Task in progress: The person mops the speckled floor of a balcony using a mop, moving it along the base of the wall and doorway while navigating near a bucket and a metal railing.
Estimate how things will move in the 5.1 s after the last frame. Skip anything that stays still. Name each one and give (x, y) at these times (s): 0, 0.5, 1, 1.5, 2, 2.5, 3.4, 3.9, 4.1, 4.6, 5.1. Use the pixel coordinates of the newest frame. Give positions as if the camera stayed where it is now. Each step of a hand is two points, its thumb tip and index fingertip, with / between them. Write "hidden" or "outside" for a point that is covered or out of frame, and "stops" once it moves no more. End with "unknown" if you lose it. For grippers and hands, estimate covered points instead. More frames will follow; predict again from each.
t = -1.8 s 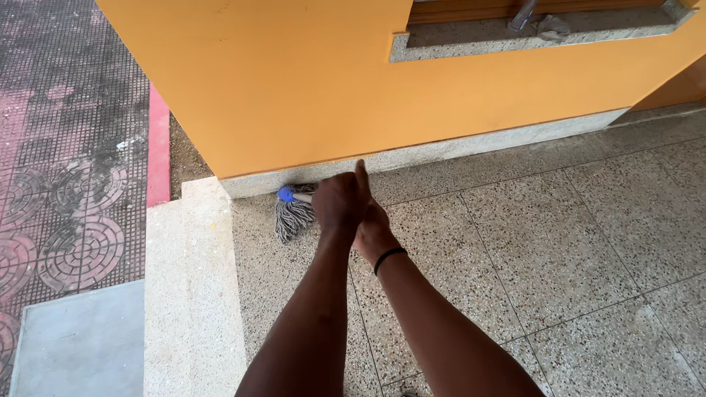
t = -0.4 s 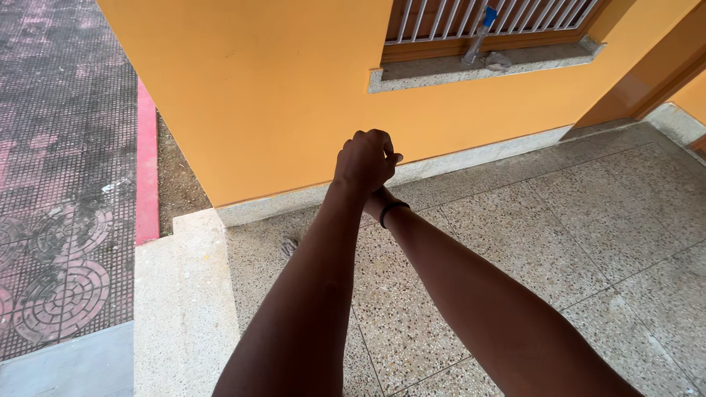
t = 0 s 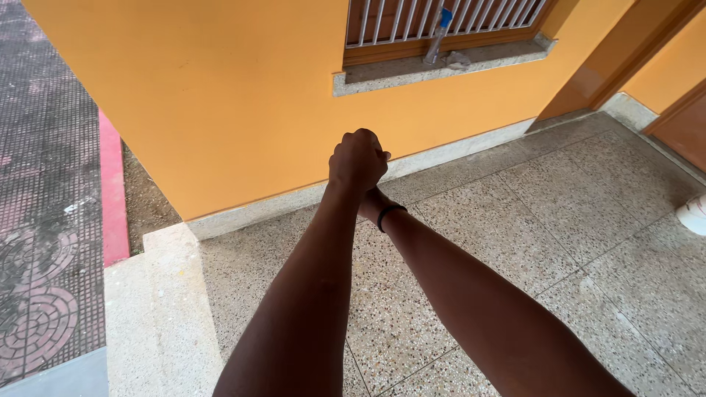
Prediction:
string mop with grey handle and blue fittings: (310, 286) (382, 323) (461, 352) (499, 379) (514, 396) (514, 391) (515, 384) (551, 386) (534, 348) (461, 237) (444, 223)
left hand: (386, 157)/(376, 156) (419, 165)/(408, 169) (452, 198)/(442, 201) (540, 266)/(543, 265) (595, 331)/(596, 338) outside outside (705, 297)/(664, 310) (654, 225)/(620, 240) (556, 117)/(530, 136) (567, 161)/(544, 176)
right hand: (327, 187)/(331, 191) (364, 202)/(372, 208) (415, 249)/(427, 250) (489, 298)/(499, 304) (535, 327)/(534, 333) outside outside (585, 301)/(583, 302) (563, 250)/(562, 256) (490, 159)/(486, 166) (487, 178)/(486, 182)

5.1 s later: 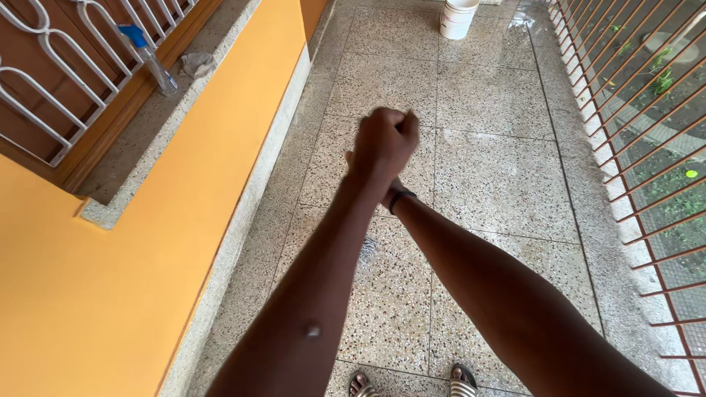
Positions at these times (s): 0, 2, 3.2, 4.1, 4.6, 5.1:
string mop with grey handle and blue fittings: (367, 248) (352, 224) (340, 192) (339, 135) (334, 118) (338, 100)
left hand: (414, 117)/(409, 145) (360, 233)/(355, 239) (352, 254)/(352, 259) (352, 135)/(351, 143) (343, 118)/(342, 126) (348, 96)/(347, 106)
right hand: (351, 164)/(353, 168) (357, 257)/(353, 249) (331, 278)/(330, 272) (342, 185)/(343, 179) (339, 175)/(340, 170) (342, 157)/(341, 153)

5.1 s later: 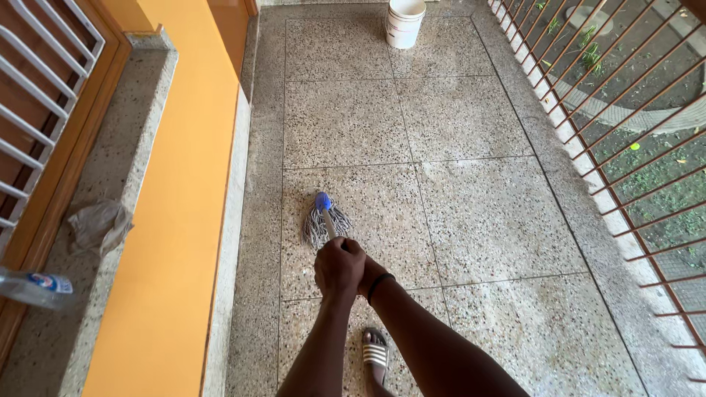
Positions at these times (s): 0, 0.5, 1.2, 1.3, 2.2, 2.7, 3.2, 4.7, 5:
string mop with grey handle and blue fittings: (325, 215) (328, 195) (339, 188) (338, 188) (315, 141) (302, 117) (300, 91) (286, 31) (279, 19)
left hand: (353, 239)/(351, 246) (364, 190)/(361, 199) (379, 191)/(376, 201) (377, 189)/(373, 198) (351, 147)/(348, 155) (330, 118)/(328, 127) (322, 91)/(320, 99) (303, 26)/(301, 34) (291, 8)/(289, 15)
right hand: (340, 274)/(336, 266) (351, 237)/(349, 232) (354, 233)/(352, 220) (351, 231)/(349, 221) (341, 184)/(339, 176) (321, 163)/(320, 156) (314, 130)/(309, 131) (298, 79)/(294, 80) (285, 53)/(280, 57)

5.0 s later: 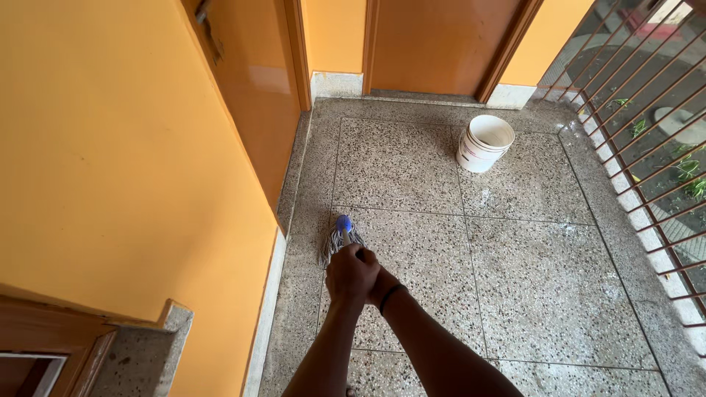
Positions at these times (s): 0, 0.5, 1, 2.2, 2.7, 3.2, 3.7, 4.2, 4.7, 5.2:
string mop with grey handle and blue fittings: (345, 234) (343, 220) (354, 196) (358, 145) (348, 124) (339, 102) (334, 90) (334, 72) (333, 55) (331, 46)
left hand: (369, 251)/(362, 250) (380, 233)/(374, 239) (384, 218)/(379, 222) (389, 147)/(384, 154) (378, 130)/(374, 138) (371, 102)/(368, 111) (362, 89)/(360, 97) (359, 69)/(356, 76) (354, 54)/(352, 63) (352, 46)/(349, 54)
right hand: (345, 266)/(336, 266) (360, 240)/(349, 246) (363, 234)/(356, 232) (368, 183)/(361, 184) (367, 166)/(357, 168) (361, 143)/(353, 146) (356, 132)/(348, 134) (351, 112)/(343, 114) (347, 98)/(340, 101) (343, 91)/(338, 93)

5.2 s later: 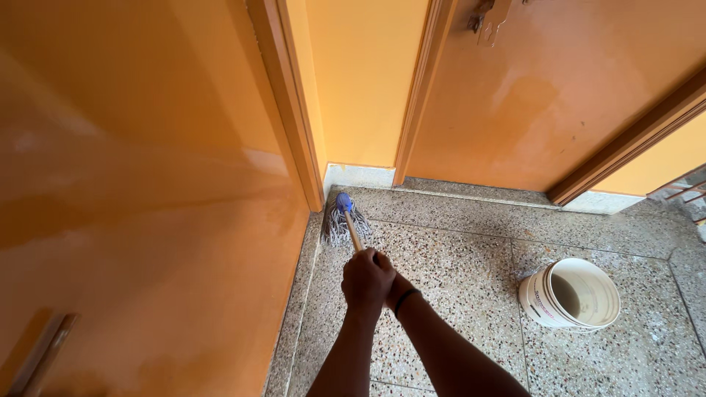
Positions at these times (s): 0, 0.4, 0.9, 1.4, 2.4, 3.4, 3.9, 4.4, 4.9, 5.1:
string mop with grey handle and blue fittings: (347, 216) (342, 191) (335, 178) (343, 180) (376, 221) (297, 341) outside outside outside outside
left hand: (380, 254)/(374, 258) (374, 224)/(370, 229) (373, 188)/(370, 194) (397, 196)/(392, 204) (412, 281)/(407, 285) outside outside outside outside outside
right hand: (363, 269)/(355, 273) (361, 270)/(360, 262) (363, 219)/(355, 220) (381, 220)/(373, 221) (393, 311)/(389, 299) (316, 386)/outside outside outside outside outside

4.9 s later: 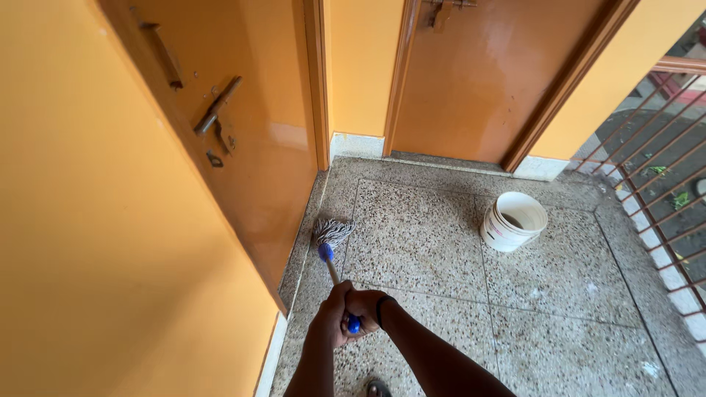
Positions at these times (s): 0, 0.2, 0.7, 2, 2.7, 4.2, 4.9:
string mop with grey handle and blue fittings: (330, 264) (324, 282) (325, 306) (315, 309) hidden hidden (316, 287)
left hand: (352, 283)/(354, 299) (341, 303)/(341, 316) (305, 284)/(328, 307) (360, 216)/(359, 219) (288, 221)/(282, 223) (338, 172)/(328, 164) (329, 218)/(321, 214)
right hand: (339, 306)/(341, 312) (327, 320)/(327, 328) (315, 282)/(319, 322) (351, 170)/(358, 197) (249, 179)/(266, 197) (300, 123)/(312, 151) (301, 191)/(306, 214)

